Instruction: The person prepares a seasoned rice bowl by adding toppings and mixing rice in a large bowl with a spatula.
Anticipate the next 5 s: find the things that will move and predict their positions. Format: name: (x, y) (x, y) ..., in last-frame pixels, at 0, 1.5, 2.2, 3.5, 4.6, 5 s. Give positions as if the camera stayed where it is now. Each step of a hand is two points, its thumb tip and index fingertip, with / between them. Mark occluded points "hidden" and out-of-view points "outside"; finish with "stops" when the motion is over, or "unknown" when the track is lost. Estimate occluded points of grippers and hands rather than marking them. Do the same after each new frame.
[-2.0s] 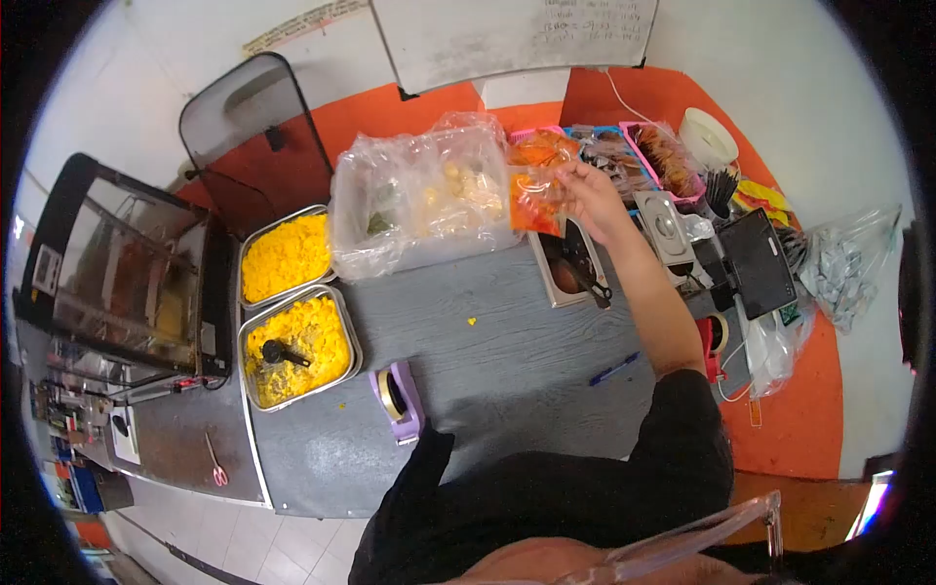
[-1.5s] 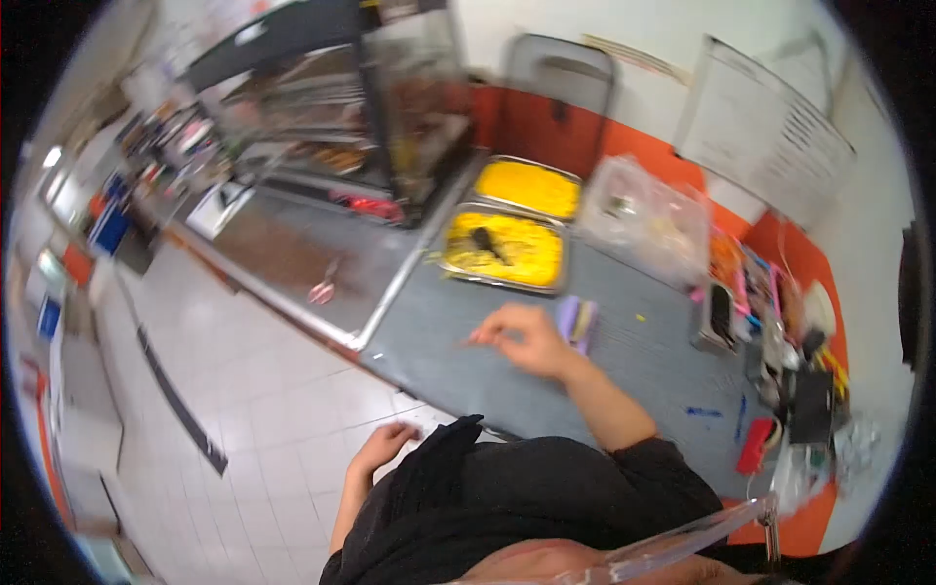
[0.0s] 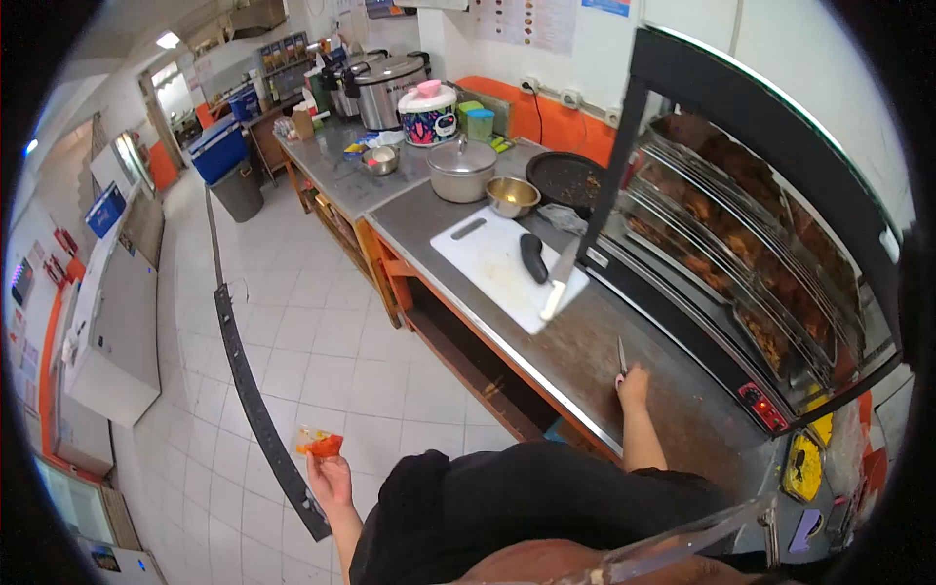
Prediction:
orange sauce packet: (319, 443) (321, 151) (338, 157) (356, 159) (399, 160) (400, 155)
pink-handled scissors: (622, 366) (428, 174) (428, 174) (428, 174) (465, 233) (453, 263)
steel pot lid: (461, 155) (384, 165) (374, 177) stops
large metal pot of rice: (462, 175) (462, 175) (457, 168) (430, 181) stops
red rice spatula: hidden (441, 176) (441, 176) (468, 189) (449, 169) (449, 169)
left hand: (305, 453)/(310, 443) (310, 149)/(318, 146) (326, 153)/(338, 152) (345, 154)/(357, 153) (389, 158)/(398, 157) (396, 148)/(402, 148)
right hand: (626, 377)/(631, 371) (374, 170)/(375, 168) (414, 168)/(422, 168) (467, 186)/(473, 184) (466, 252)/(475, 252) (457, 278)/(472, 281)

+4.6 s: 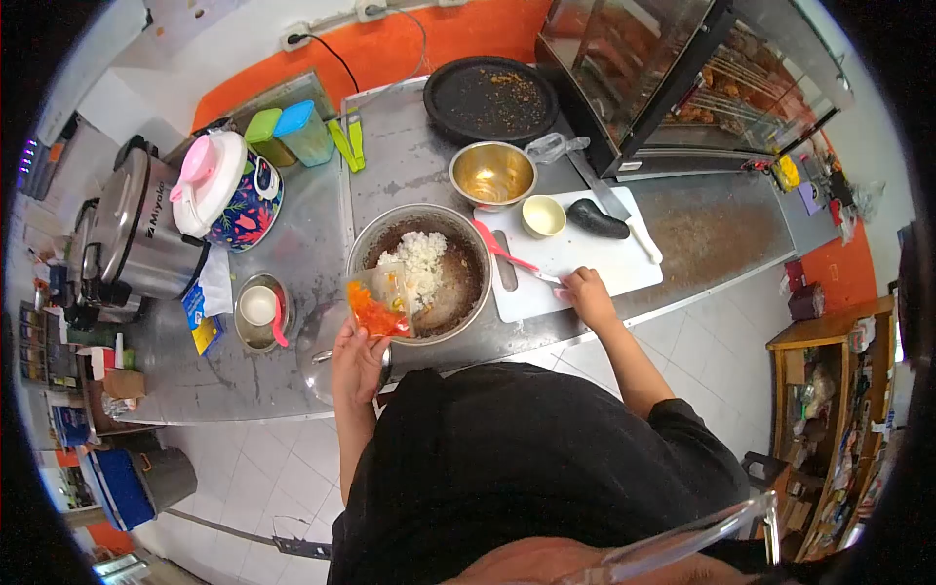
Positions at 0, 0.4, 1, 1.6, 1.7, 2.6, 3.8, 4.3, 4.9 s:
orange sauce packet: (376, 310) (372, 303) (409, 285) (444, 263) (449, 266) (446, 275) (404, 272) (421, 291) (388, 254)
pink-handled scissors: (553, 279) (569, 316) (562, 323) (523, 317) (518, 313) (507, 314) (521, 268) (512, 310) (512, 310)
left hand: (364, 328)/(363, 309) (346, 303)/(357, 293) (399, 285)/(405, 268) (461, 286)/(418, 242) (467, 288)/(422, 242) (467, 299)/(431, 251) (402, 284)/(387, 249) (414, 301)/(414, 284) (379, 255)/(376, 253)
right hand: (563, 292)/(567, 281) (587, 321)/(596, 306) (574, 335)/(576, 321) (515, 356)/(518, 317) (507, 350)/(508, 312) (492, 334)/(505, 279) (537, 295)/(547, 264) (495, 264)/(492, 248) (394, 257)/(396, 253)

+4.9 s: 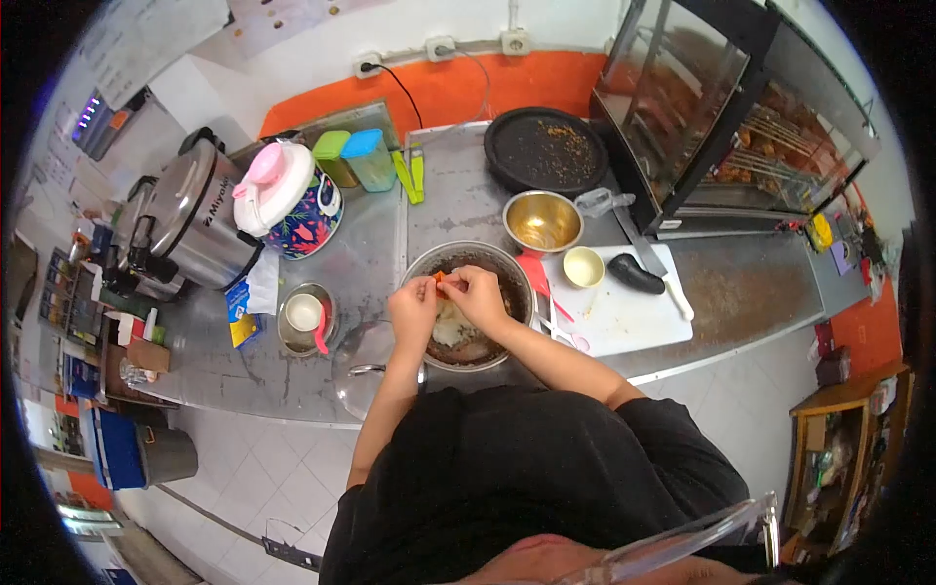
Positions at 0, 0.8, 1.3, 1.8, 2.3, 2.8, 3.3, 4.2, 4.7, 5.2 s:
orange sauce packet: (440, 282) (436, 295) (435, 297) (439, 300) (443, 303) (444, 305) (441, 305) (436, 313) (424, 309) (507, 291)
left hand: (433, 282)/(430, 280) (420, 283)/(419, 278) (415, 283)/(415, 276) (424, 285)/(424, 278) (431, 284)/(431, 282) (437, 289)/(436, 286) (432, 294)/(432, 290) (427, 306)/(429, 302) (405, 322)/(403, 320) (512, 323)/(509, 314)
right hand: (446, 286)/(448, 282) (437, 285)/(435, 276) (431, 299)/(427, 287) (434, 290)/(437, 282) (431, 288)/(439, 284) (438, 296)/(443, 292) (440, 297)/(447, 297) (444, 309)/(445, 305) (584, 320)/(580, 308) (643, 505)/(643, 504)

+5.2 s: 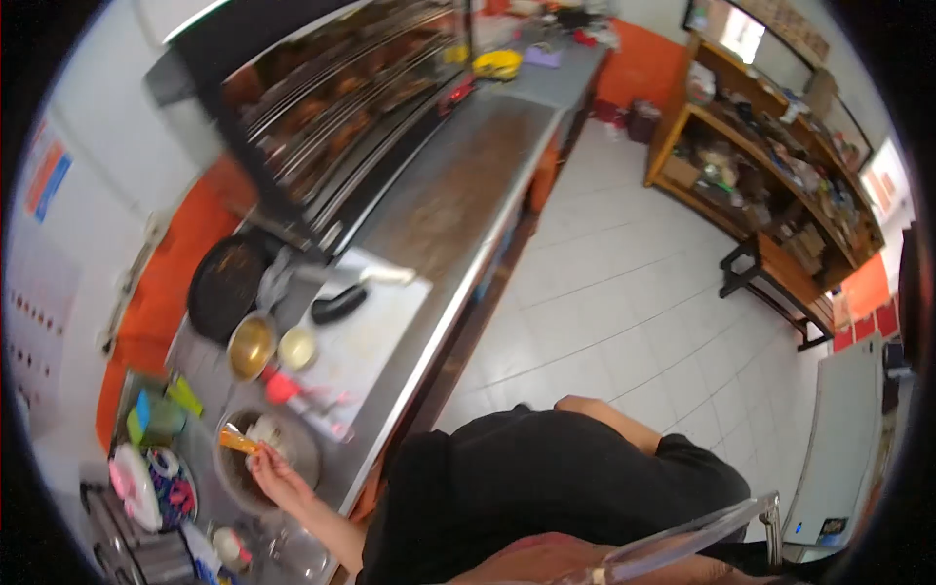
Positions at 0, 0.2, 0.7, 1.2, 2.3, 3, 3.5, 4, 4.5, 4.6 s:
orange sauce packet: (237, 440) (326, 301) (493, 136) (601, 83) (585, 32) (587, 32) (593, 25) (600, 21) (633, 41) (645, 49)
clear plastic bag: hidden hidden hidden hidden hidden (605, 40) (608, 31) (610, 2) (627, 37) (632, 49)
left hand: (261, 454)/(256, 450) (344, 326)/(337, 322) (499, 146)/(494, 144) (604, 90)/(604, 89) (590, 35)/(588, 35) (592, 35)/(589, 34) (597, 28)/(595, 28) (605, 23)/(602, 23) (627, 39)/(632, 40) (637, 46)/(641, 48)
right hand: (559, 426)/(561, 422) (590, 382)/(595, 380) (639, 253)/(637, 252) (668, 259)/(670, 263) (626, 55)/(624, 55) (610, 38)/(604, 36) (608, 26)/(608, 27) (612, 1)/(612, 2) (618, 34)/(614, 30) (619, 48)/(616, 48)

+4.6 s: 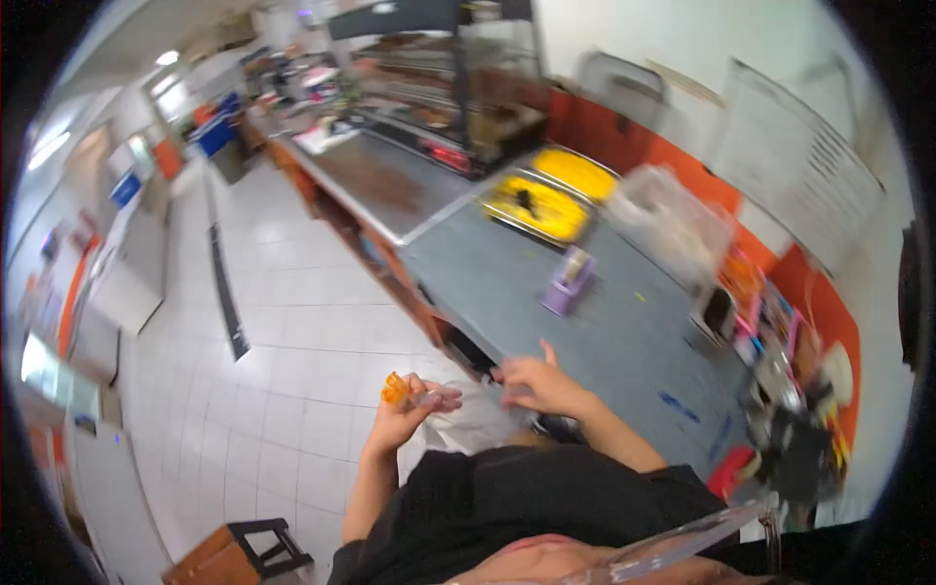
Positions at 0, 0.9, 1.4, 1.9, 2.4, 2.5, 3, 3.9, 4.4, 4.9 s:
orange sauce packet: (395, 390) (221, 308) (232, 223) (208, 186) (213, 164) (214, 162) (221, 146) hidden hidden (268, 143)
clear plastic bag: (471, 415) (266, 286) (257, 223) (245, 175) (233, 169) (236, 163) (246, 147) (257, 151) (275, 149) (279, 140)
left hand: (439, 397)/(420, 399) (228, 276)/(218, 282) (233, 203)/(228, 206) (213, 169)/(210, 172) (216, 151)/(213, 155) (216, 149)/(212, 154) (224, 135)/(221, 137) (259, 138)/(262, 144) (257, 136)/(258, 142) (258, 131)/(260, 131)
right hand: (511, 398)/(510, 387) (264, 236)/(267, 237) (233, 198)/(235, 204) (251, 148)/(257, 147) (231, 145)/(235, 144) (231, 142)/(237, 141) (247, 123)/(251, 124) (238, 129)/(238, 131) (272, 119)/(273, 117) (322, 132)/(323, 132)

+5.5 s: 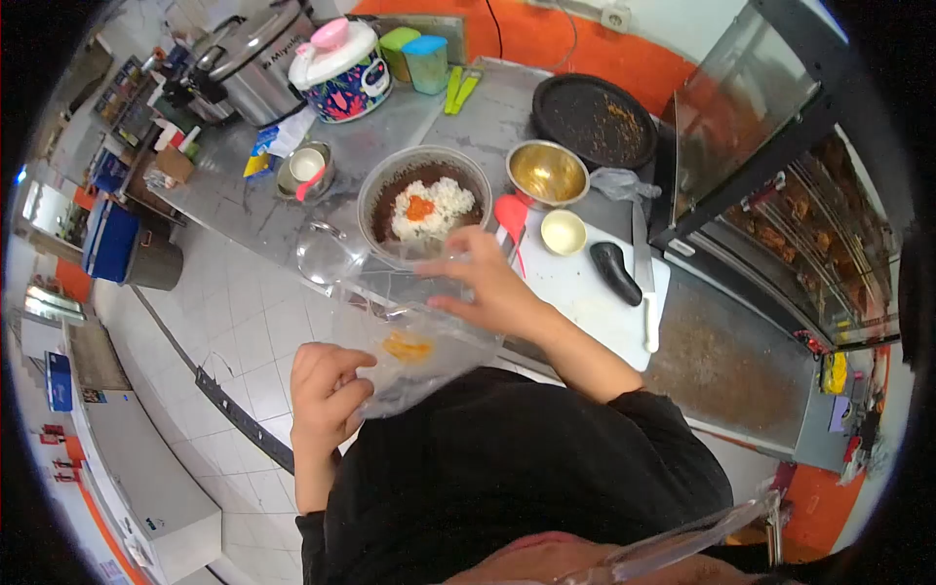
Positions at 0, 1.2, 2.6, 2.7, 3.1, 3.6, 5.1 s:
orange sauce packet: (407, 347) (435, 108) stops
clear plastic bag: (409, 333) (396, 113) stops
pink rice scoop: (328, 35) (328, 35) (294, 32) (305, 14) outside (324, 38) (312, 51)
white lid of floral rice cooker: (333, 54) (333, 54) (344, 25) (332, 7) outside stops
left hand: (369, 393)/(359, 390) (239, 201)/(238, 197) (282, 10)/(283, 7) (259, 13)/(258, 8) (288, 103)/(287, 97) (288, 101)/(292, 99) (285, 109)/(288, 97)
right hand: (444, 292)/(427, 266) (338, 67)/(355, 58) (319, 45)/(325, 32) (327, 24)/(334, 11) outside (351, 36)/(353, 23) (334, 60)/(343, 63)

